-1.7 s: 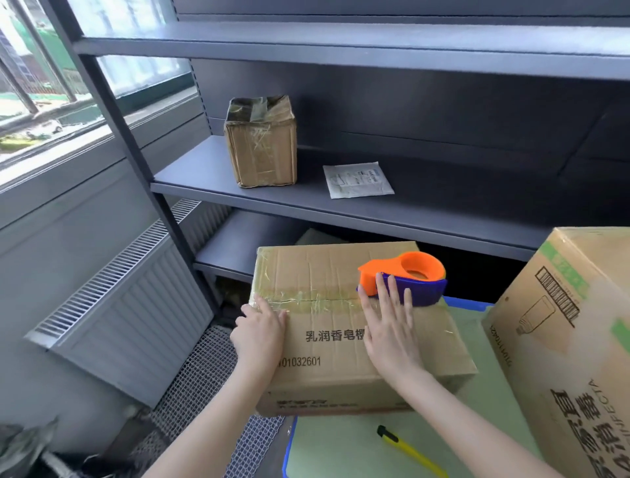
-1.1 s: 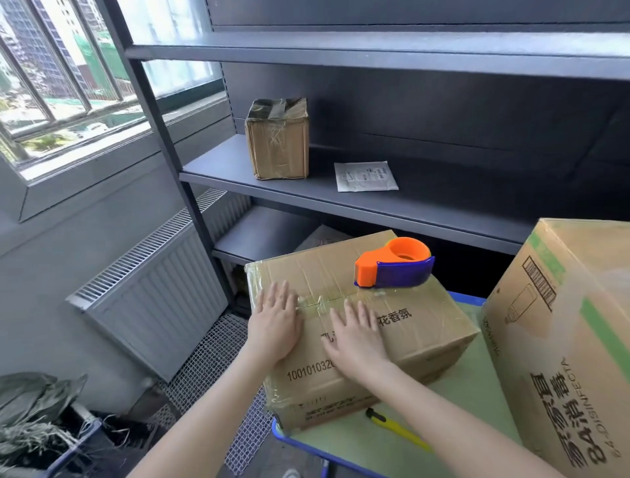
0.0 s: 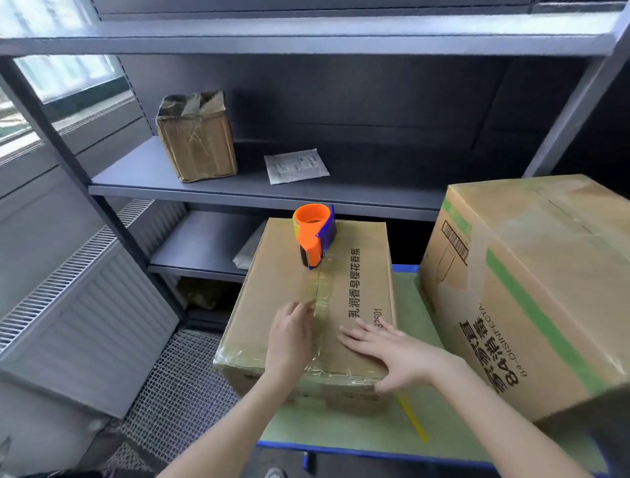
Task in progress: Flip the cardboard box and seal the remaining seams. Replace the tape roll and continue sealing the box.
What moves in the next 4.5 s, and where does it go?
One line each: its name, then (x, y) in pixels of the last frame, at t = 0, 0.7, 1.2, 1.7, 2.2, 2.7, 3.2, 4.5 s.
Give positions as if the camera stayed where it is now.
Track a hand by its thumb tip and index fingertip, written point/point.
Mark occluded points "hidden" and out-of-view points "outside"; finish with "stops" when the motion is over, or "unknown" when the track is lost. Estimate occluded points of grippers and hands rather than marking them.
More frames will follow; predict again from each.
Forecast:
orange and blue tape dispenser with roll: (314, 233) (322, 219) (323, 222) (336, 264) (296, 303) (315, 292) (310, 289) (307, 263)
left hand: (305, 315)/(311, 300) (325, 241)/(310, 217) (325, 246)/(312, 221) (318, 268)/(327, 243) (305, 280)/(306, 274) (315, 267)/(314, 265) (319, 269)/(316, 259) (274, 241)/(272, 243)
right hand: (371, 384)/(334, 329) (359, 352)/(343, 320) (361, 349)/(343, 321) (333, 292)/(348, 234) (302, 331)/(315, 289) (312, 314)/(334, 276) (315, 314)/(342, 280) (308, 282)/(317, 273)

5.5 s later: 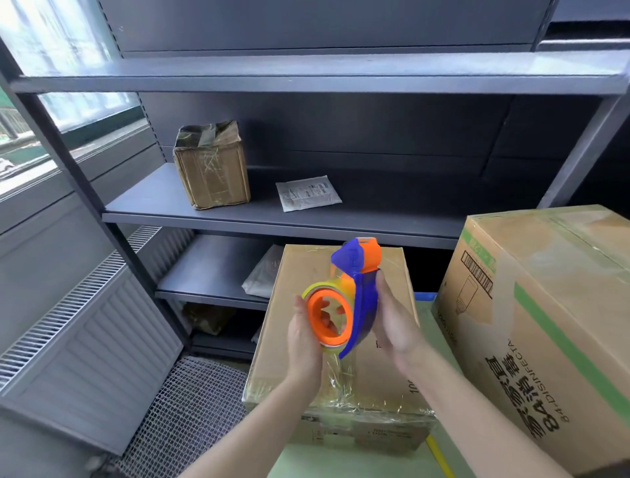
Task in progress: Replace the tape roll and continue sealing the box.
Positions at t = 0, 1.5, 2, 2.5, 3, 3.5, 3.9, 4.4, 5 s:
orange and blue tape dispenser with roll: (346, 298) (376, 298) (374, 298) (372, 291) (372, 296) (370, 297) (371, 300) (369, 302) (374, 312)
left hand: (295, 294)/(330, 302) (354, 270)/(360, 266) (347, 282)/(345, 283) (330, 265)/(343, 264) (339, 287)/(344, 287) (343, 290)/(347, 294) (347, 288)/(344, 291) (347, 276)/(352, 272) (344, 298)/(339, 301)
right hand: (375, 271)/(337, 282) (386, 318)/(382, 274) (394, 314)/(375, 270) (390, 311)/(381, 268) (389, 310)/(380, 267) (382, 304)/(372, 264) (376, 300)/(361, 273) (357, 299)/(362, 292) (369, 310)/(361, 295)

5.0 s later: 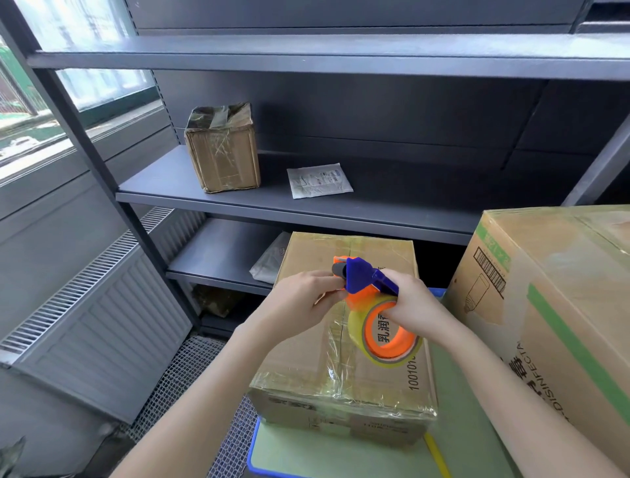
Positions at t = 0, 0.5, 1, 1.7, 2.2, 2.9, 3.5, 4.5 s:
orange and blue tape dispenser with roll: (376, 306) (374, 309) (365, 292) (366, 292) (359, 299) (349, 312) (340, 302) (359, 310)
left hand: (345, 289)/(341, 292) (350, 311)/(351, 305) (353, 281)/(341, 280) (337, 284)/(324, 279) (334, 277)/(338, 283) (327, 274)/(330, 285) (322, 257)/(321, 269) (244, 253)/(250, 261)
right hand: (371, 302)/(364, 287) (358, 304)/(363, 300) (368, 290)/(366, 268) (364, 315)/(374, 279) (365, 322)/(366, 288) (357, 325)/(353, 299) (352, 321)/(356, 288) (377, 314)/(367, 277)

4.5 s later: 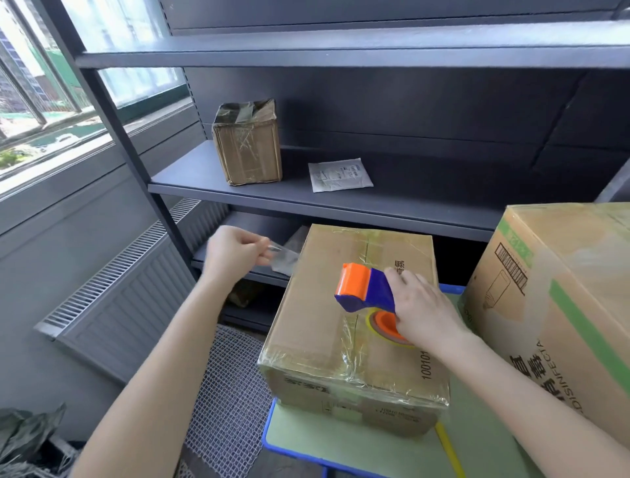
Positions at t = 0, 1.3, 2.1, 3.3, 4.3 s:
medium cardboard box with black print: (360, 325) (360, 325) (360, 325) (354, 318) (347, 319)
orange and blue tape dispenser with roll: (374, 299) (376, 376) (380, 377) (363, 373) (442, 397)
left hand: (265, 239)/(271, 247) (249, 333)/(247, 355) (259, 340)/(243, 375) (303, 395)/(318, 363) (295, 364)/(306, 351)
right hand: (392, 303)/(383, 267) (391, 341)/(360, 308) (385, 352)/(359, 313) (364, 343)/(328, 315) (456, 365)/(402, 332)

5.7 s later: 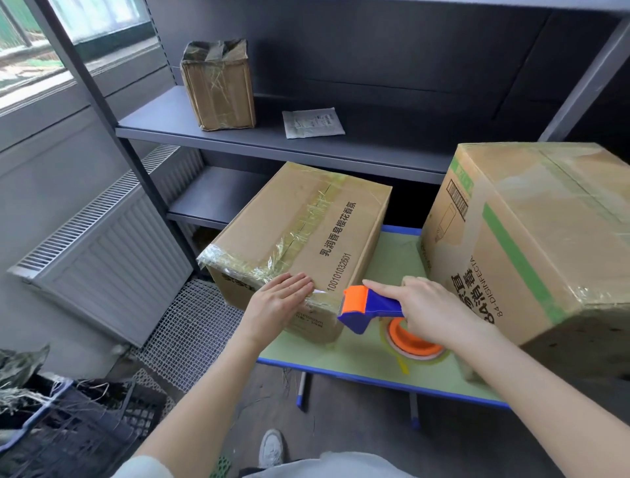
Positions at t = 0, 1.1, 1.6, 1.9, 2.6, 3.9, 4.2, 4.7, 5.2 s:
medium cardboard box with black print: (300, 248) (302, 245) (309, 248) (320, 257) stops
orange and blue tape dispenser with roll: (387, 315) (397, 305) (366, 234) (342, 238) stops
left hand: (305, 296)/(311, 285) (349, 323)/(341, 297) (380, 317)/(373, 297) (308, 295)/(316, 282) (302, 309)/(306, 291) (229, 297)/(228, 310) (227, 296)/(233, 301) (294, 306)/(299, 292) (370, 313)/(375, 290)
right hand: (400, 291)/(359, 263) (409, 295)/(392, 257) (362, 252)/(386, 201) (332, 255)/(333, 209) (316, 316)/(303, 279) (242, 294)/(228, 277) (241, 294)/(224, 274) (303, 300)/(294, 269) (404, 283)/(395, 269)

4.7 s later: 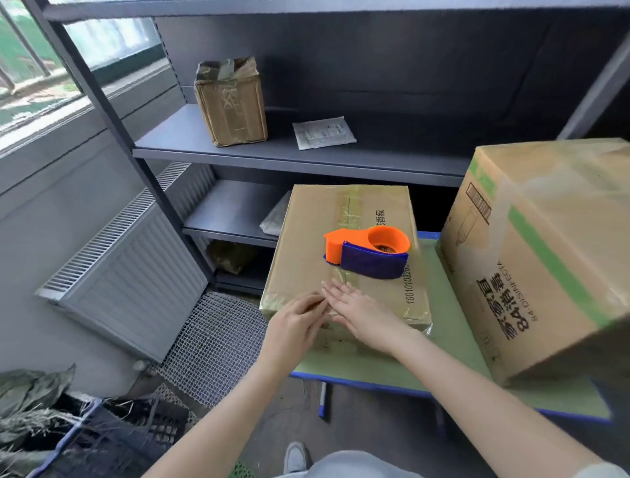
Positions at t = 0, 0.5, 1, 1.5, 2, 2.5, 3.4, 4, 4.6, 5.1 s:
left hand: (323, 318)/(327, 303) (401, 322)/(404, 298) (424, 322)/(428, 305) (439, 344)/(425, 305) (429, 330)/(425, 303) (425, 323)/(430, 308) (409, 328)/(405, 300) (387, 333)/(388, 303) (344, 324)/(344, 298) (343, 298)/(342, 285)
right hand: (331, 311)/(320, 280) (433, 289)/(422, 275) (434, 314)/(416, 283) (430, 317)/(414, 280) (425, 318)/(413, 278) (419, 317)/(413, 282) (411, 318)/(412, 281) (397, 314)/(403, 283) (344, 312)/(339, 276) (338, 297)/(338, 284)

